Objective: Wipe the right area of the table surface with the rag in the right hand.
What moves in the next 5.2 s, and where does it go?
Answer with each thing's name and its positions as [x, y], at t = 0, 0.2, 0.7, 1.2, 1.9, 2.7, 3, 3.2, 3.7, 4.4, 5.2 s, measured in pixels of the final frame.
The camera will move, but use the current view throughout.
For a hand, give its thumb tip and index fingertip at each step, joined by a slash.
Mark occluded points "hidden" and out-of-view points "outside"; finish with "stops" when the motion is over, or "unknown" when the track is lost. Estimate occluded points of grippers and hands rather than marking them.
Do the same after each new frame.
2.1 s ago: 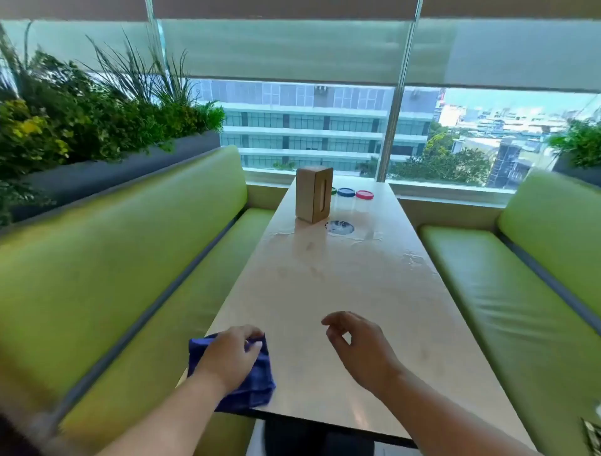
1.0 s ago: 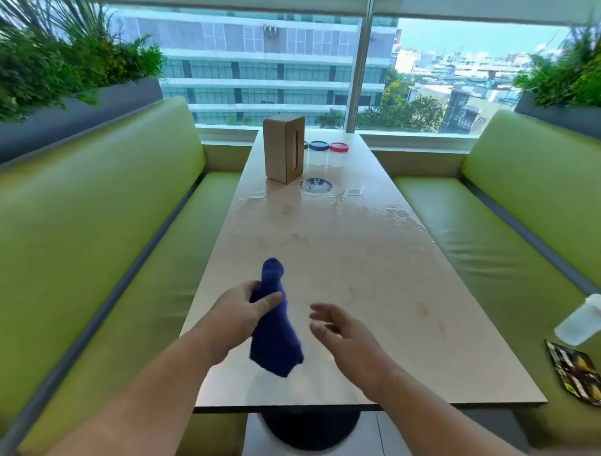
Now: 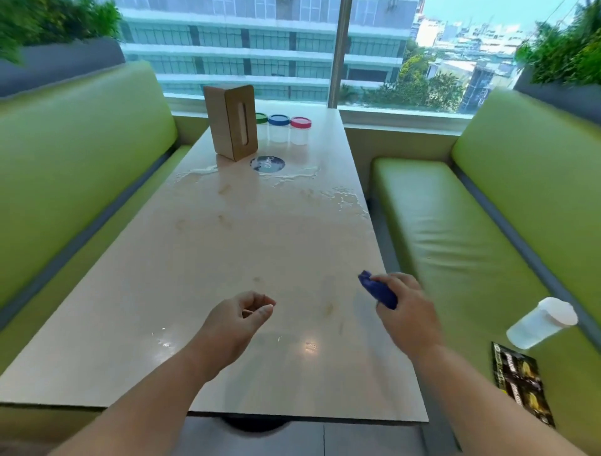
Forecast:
blue rag: [383, 293] [364, 321] [373, 325] [361, 332] [354, 317] [353, 311] [345, 311] [354, 288] [345, 317] [347, 324] [336, 367]
left hand: [271, 306]/[275, 306] [270, 311]/[275, 312] [249, 327]/[237, 302] [268, 348]/[237, 301] [264, 354]/[236, 304] [263, 353]/[235, 308] stops
right hand: [380, 305]/[370, 281] [352, 326]/[354, 304] [370, 329]/[359, 313] [343, 334]/[335, 316] [340, 320]/[333, 306] [347, 314]/[335, 301] [342, 315]/[326, 306] [353, 293]/[345, 284] [338, 329]/[327, 311] [343, 334]/[326, 313] [327, 388]/[303, 363]

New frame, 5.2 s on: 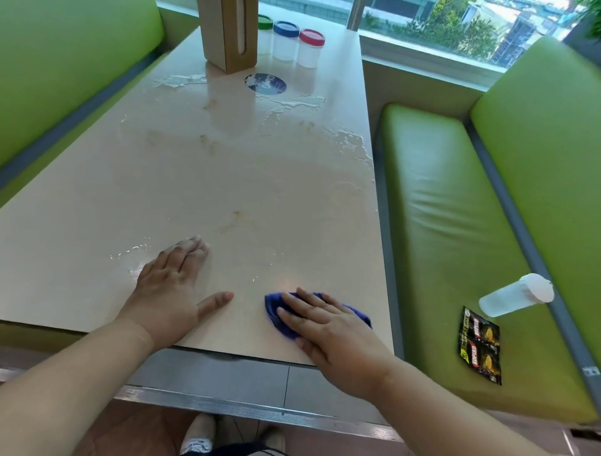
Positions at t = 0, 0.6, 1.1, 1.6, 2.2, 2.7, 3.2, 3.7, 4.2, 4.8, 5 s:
blue rag: [310, 315] [354, 251] [368, 224] [354, 215] [365, 193] [348, 207] [332, 211] [316, 228] [299, 233] [312, 242] [277, 242]
right hand: [297, 335]/[276, 307] [345, 249]/[340, 228] [360, 221]/[360, 210] [343, 211]/[344, 197] [360, 192]/[362, 187] [345, 196]/[333, 185] [319, 211]/[312, 191] [304, 230]/[294, 211] [303, 236]/[290, 223] [305, 241]/[292, 226] [282, 248]/[267, 233]

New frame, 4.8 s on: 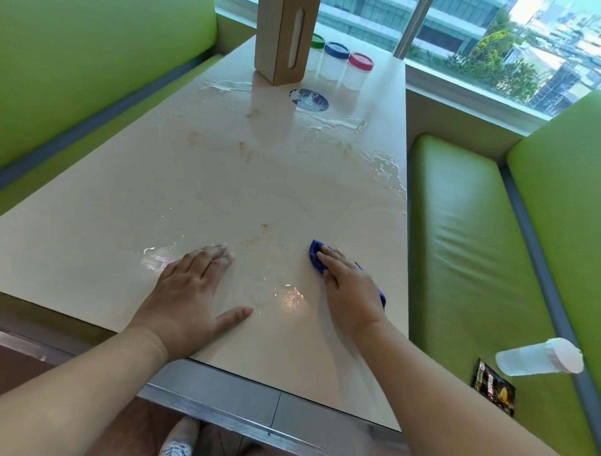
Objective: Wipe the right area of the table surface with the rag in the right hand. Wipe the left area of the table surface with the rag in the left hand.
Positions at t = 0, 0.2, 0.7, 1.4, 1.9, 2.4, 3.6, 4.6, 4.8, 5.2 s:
blue rag: [337, 269] [303, 264] [304, 274] [278, 282] [265, 290] [256, 309] [264, 297] [272, 318] [230, 295] [12, 234]
left hand: [249, 304]/[234, 250] [249, 304]/[232, 248] [249, 305]/[231, 249] [127, 259]/[110, 231] [109, 255]/[100, 234] [108, 253]/[99, 235] [184, 253]/[193, 240] [271, 304]/[276, 249] [240, 283]/[241, 272] [28, 190]/[16, 185]
right hand: [330, 268]/[318, 249] [306, 272]/[293, 253] [284, 271]/[273, 245] [261, 285]/[249, 260] [251, 299]/[233, 276] [244, 324]/[218, 301] [245, 310]/[223, 284] [283, 275]/[283, 278] [249, 253]/[251, 255] [256, 253]/[248, 257]

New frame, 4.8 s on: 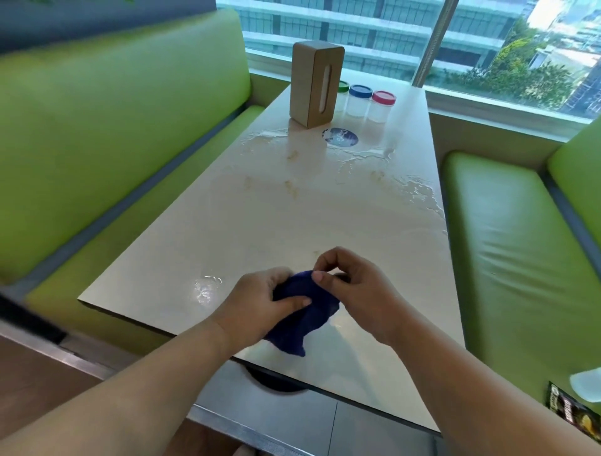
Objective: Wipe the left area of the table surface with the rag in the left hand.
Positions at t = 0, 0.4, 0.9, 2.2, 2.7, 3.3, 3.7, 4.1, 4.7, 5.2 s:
blue rag: [300, 310] [140, 269] [153, 275] [208, 264] [225, 261] [209, 262] [221, 266] [246, 257] [261, 241] [243, 254]
left hand: [307, 300]/[308, 291] [150, 236]/[143, 233] [190, 270]/[191, 246] [242, 269]/[249, 244] [254, 269]/[266, 246] [240, 270]/[249, 244] [251, 277]/[262, 252] [275, 266]/[284, 243] [285, 245]/[292, 225] [258, 258]/[278, 244]
right hand: [313, 275]/[316, 276] [313, 275]/[308, 279] [321, 291]/[315, 290] [319, 296]/[311, 290] [315, 298]/[307, 295] [321, 301]/[326, 280] [350, 295]/[351, 285] [358, 290]/[361, 272] stops

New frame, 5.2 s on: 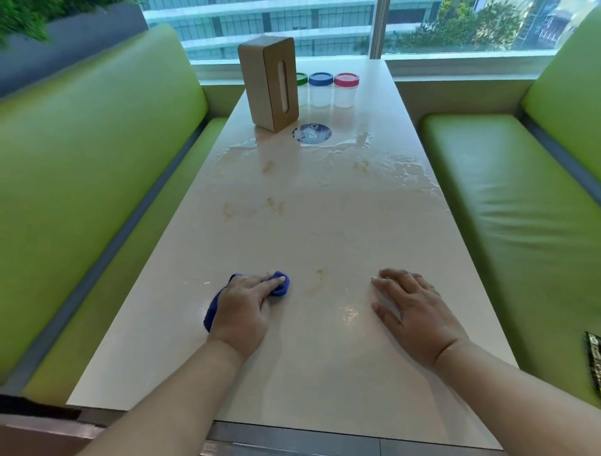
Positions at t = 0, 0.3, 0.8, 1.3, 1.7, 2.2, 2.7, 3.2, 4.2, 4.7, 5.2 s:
blue rag: [243, 297] [173, 275] [171, 269] [214, 264] [195, 271] [197, 271] [199, 290] [202, 311] [250, 385] [299, 377] [311, 370]
left hand: [260, 296]/[279, 275] [170, 280]/[180, 254] [189, 259]/[185, 239] [207, 247]/[221, 246] [222, 267]/[226, 250] [228, 268]/[230, 248] [232, 289]/[239, 266] [239, 305]/[237, 278] [287, 403]/[300, 364] [337, 400]/[354, 364] [358, 392]/[365, 353]
right hand: [377, 303]/[373, 283] [375, 303]/[373, 285] [367, 288]/[370, 274] [367, 289]/[369, 275] [366, 287]/[368, 274] [366, 287]/[370, 274] [366, 286]/[368, 273] [367, 286]/[369, 275] [390, 293]/[389, 270] [406, 305]/[402, 274] [405, 304]/[402, 273]

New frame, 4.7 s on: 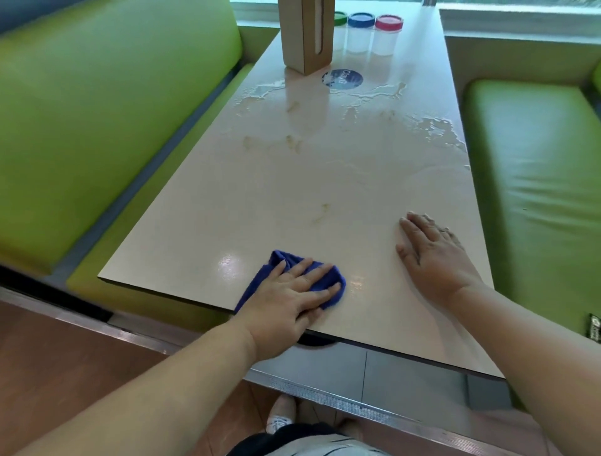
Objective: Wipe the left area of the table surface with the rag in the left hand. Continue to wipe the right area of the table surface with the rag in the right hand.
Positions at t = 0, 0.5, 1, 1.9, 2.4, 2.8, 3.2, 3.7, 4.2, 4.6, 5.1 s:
blue rag: [290, 283] [301, 278] [285, 248] [281, 223] [297, 207] [309, 216] [327, 228] [357, 247] [376, 226] [383, 225] [405, 219]
left hand: [321, 306]/[341, 280] [340, 301]/[352, 273] [315, 250]/[318, 223] [306, 223]/[312, 202] [319, 205]/[323, 187] [334, 219]/[342, 200] [356, 234]/[366, 213] [343, 201]/[350, 189] [317, 205]/[321, 195] [312, 206]/[307, 189] [315, 216]/[303, 187]
right hand: [402, 243]/[405, 217] [401, 242]/[404, 215] [401, 242]/[404, 215] [402, 241]/[404, 214] [401, 241]/[404, 213] [401, 241]/[404, 214] [414, 235]/[412, 213] [381, 218]/[390, 194] [350, 222]/[349, 198] [363, 221]/[360, 197] [384, 218]/[381, 194]

